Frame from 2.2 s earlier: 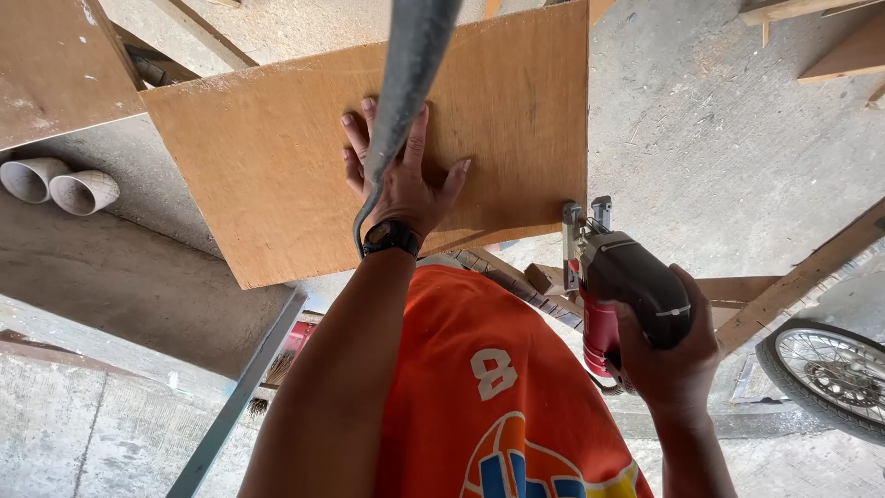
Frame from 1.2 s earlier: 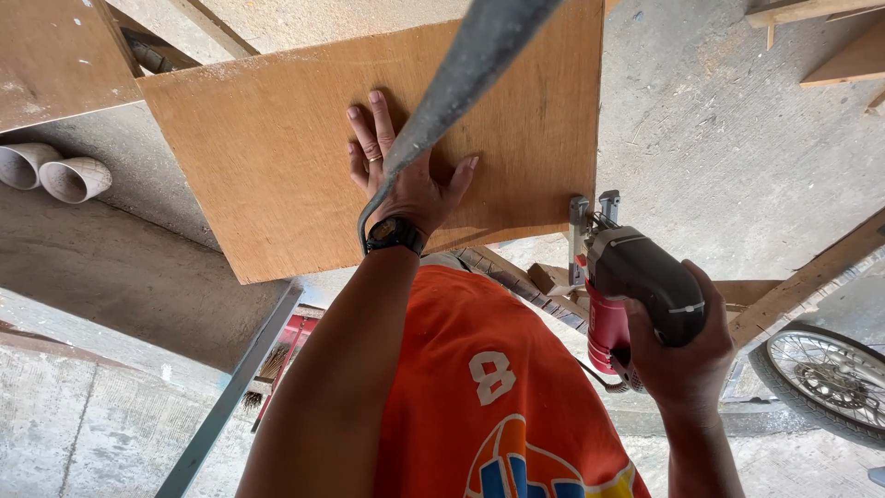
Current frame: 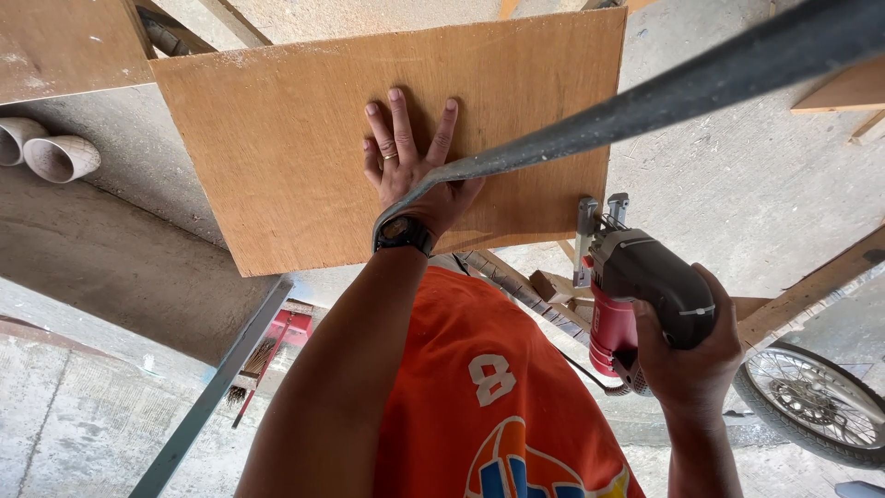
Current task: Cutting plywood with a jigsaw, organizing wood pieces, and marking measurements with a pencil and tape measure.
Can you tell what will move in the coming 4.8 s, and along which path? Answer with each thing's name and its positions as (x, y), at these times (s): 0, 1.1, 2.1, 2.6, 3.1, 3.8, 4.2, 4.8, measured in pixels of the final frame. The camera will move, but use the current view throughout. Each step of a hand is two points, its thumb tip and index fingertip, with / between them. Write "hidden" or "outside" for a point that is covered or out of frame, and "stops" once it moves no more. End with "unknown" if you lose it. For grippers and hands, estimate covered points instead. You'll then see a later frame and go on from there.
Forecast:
red and black corded jigsaw: (635, 289) (636, 279) (638, 271) (639, 265) (640, 260) (640, 255) (641, 251) (642, 247)
right hand: (641, 302)/(697, 272) (642, 293)/(701, 259) (648, 283)/(703, 249) (646, 277)/(706, 243) (648, 273)/(707, 237) (648, 266)/(709, 231) (648, 263)/(712, 227) (649, 258)/(713, 221)

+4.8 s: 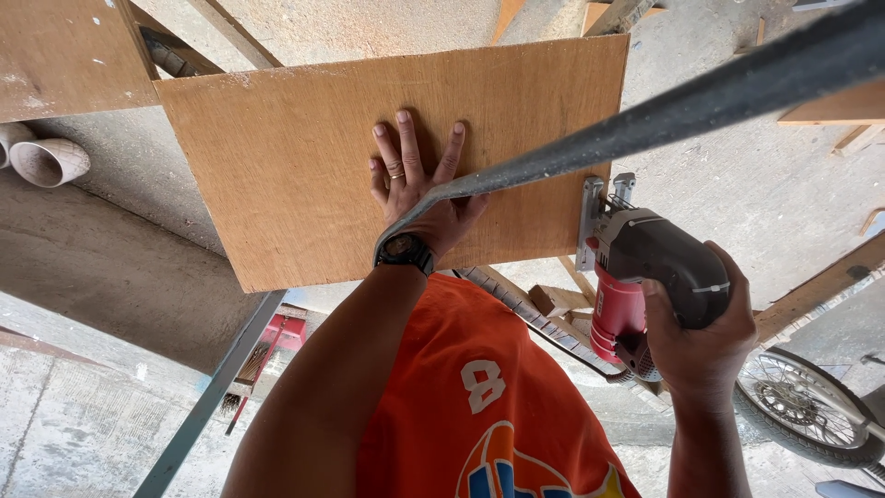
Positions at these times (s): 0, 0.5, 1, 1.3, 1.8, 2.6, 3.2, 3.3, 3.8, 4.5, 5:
red and black corded jigsaw: (643, 271) (643, 267) (644, 262) (645, 260) (646, 256) (647, 249) (649, 242) (648, 241) (650, 235) (652, 229) (652, 223)
right hand: (649, 282)/(711, 249) (651, 277)/(712, 244) (657, 273)/(713, 239) (659, 270)/(714, 235) (660, 265)/(716, 231) (665, 257)/(719, 222) (667, 250)/(720, 211) (668, 248)/(719, 211) (669, 243)/(720, 205) (669, 234)/(724, 197) (672, 228)/(725, 189)

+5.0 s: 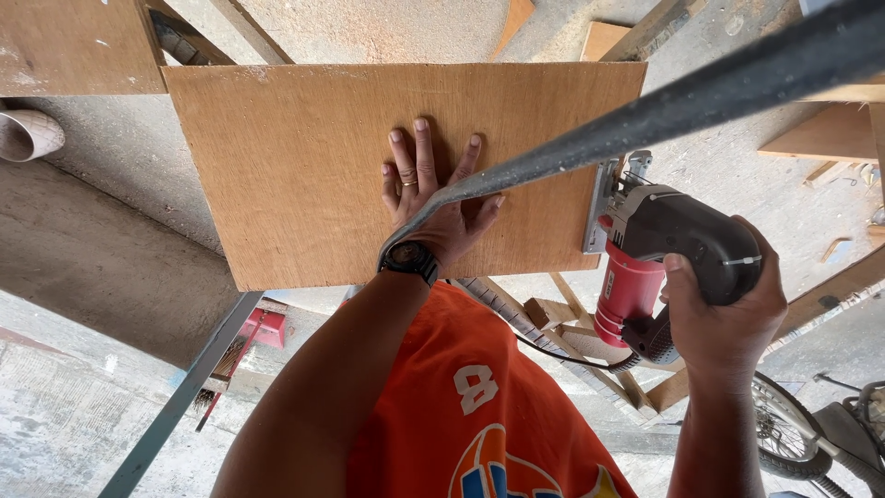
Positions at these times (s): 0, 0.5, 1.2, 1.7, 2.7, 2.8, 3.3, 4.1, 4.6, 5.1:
rectangular plywood panel: (404, 170) (404, 169) (404, 170) (403, 170) (403, 170) (404, 169) (405, 169) (407, 176) (402, 212) (402, 216)
red and black corded jigsaw: (658, 250) (661, 245) (663, 237) (663, 232) (668, 222) (669, 220) (672, 216) (672, 222) (655, 259) (652, 273)
left hand: (504, 197)/(478, 138) (504, 197)/(477, 139) (503, 198)/(478, 138) (504, 199)/(479, 139) (503, 199)/(479, 138) (502, 198)/(479, 138) (504, 196)/(478, 138) (516, 93)/(495, 36) (522, 126)/(484, 127) (513, 137)/(485, 130)
right hand: (677, 257)/(731, 225) (680, 252)/(732, 219) (686, 243)/(731, 210) (686, 239)/(730, 203) (691, 225)/(739, 192) (692, 224)/(738, 191) (697, 218)/(740, 186) (693, 218)/(728, 194) (674, 267)/(722, 232) (668, 282)/(720, 250)

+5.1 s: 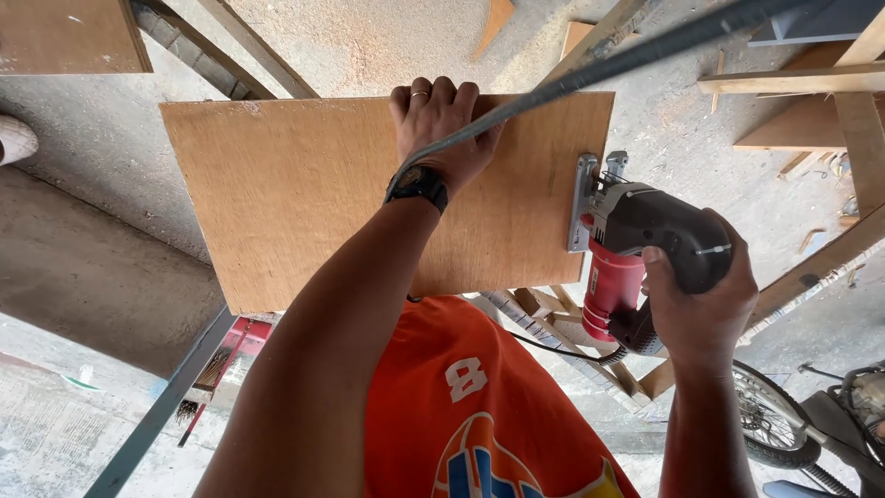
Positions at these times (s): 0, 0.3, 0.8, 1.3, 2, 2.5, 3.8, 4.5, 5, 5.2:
red and black corded jigsaw: (639, 245) (645, 233) (646, 228) (645, 224) (646, 219) (648, 215) (650, 201) (653, 194) (653, 188) (654, 187)
right hand: (654, 253)/(704, 217) (661, 234)/(705, 201) (665, 231)/(703, 198) (666, 227)/(705, 193) (667, 220)/(706, 186) (667, 217)/(706, 182) (672, 199)/(705, 168) (674, 191)/(708, 161) (677, 184)/(710, 156) (677, 183)/(711, 152)

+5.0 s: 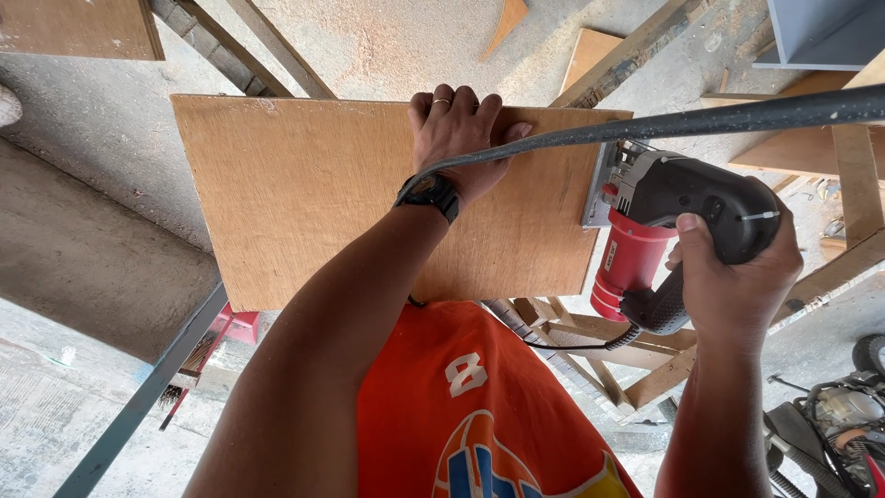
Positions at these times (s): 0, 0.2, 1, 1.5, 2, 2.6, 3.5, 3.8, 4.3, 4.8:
red and black corded jigsaw: (666, 219) (668, 218) (671, 208) (672, 204) (673, 199) (675, 192) (677, 184) (678, 183) (681, 178) (690, 212)
right hand: (690, 217)/(725, 194) (690, 216)/(727, 190) (694, 207)/(730, 183) (696, 202)/(733, 178) (700, 196)/(734, 172) (704, 189)/(736, 162) (707, 179)/(736, 156) (710, 176)/(739, 154) (710, 168)/(738, 147) (732, 216)/(778, 198)

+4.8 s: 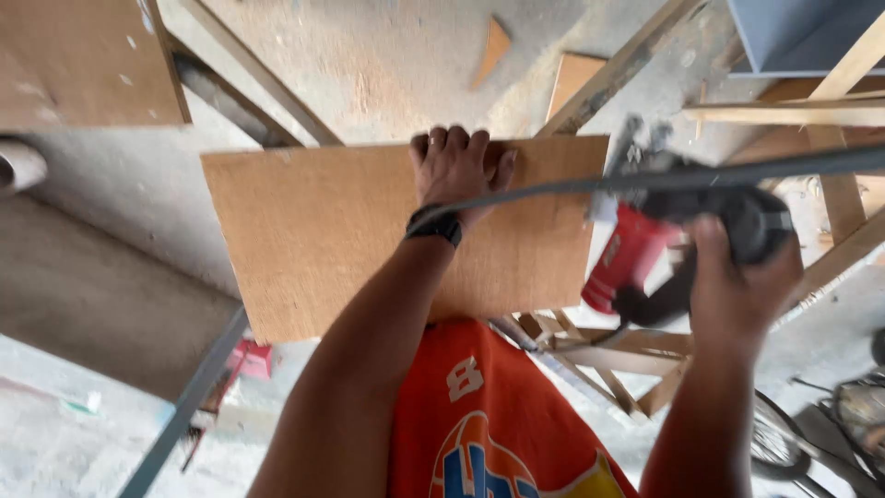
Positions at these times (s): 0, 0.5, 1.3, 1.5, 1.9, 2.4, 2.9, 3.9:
rectangular plywood panel: (407, 232) (453, 252) (422, 276) (409, 303) (259, 428) outside outside outside
red and black corded jigsaw: (671, 225) (661, 424) (551, 491) outside outside (353, 484) (314, 456) (304, 406)
left hand: (509, 156)/(481, 158) (515, 231)/(525, 212) (277, 289)/(236, 266) (281, 294)/(286, 269) (227, 341)/(244, 309) outside (63, 139)/(58, 100) (93, 131)/(110, 110)
right hand: (708, 227)/(747, 208) (683, 436)/(704, 435) (564, 496)/(587, 481) outside/(557, 496) outside (353, 493)/(405, 445) (310, 457)/(343, 411) (296, 411)/(358, 365)

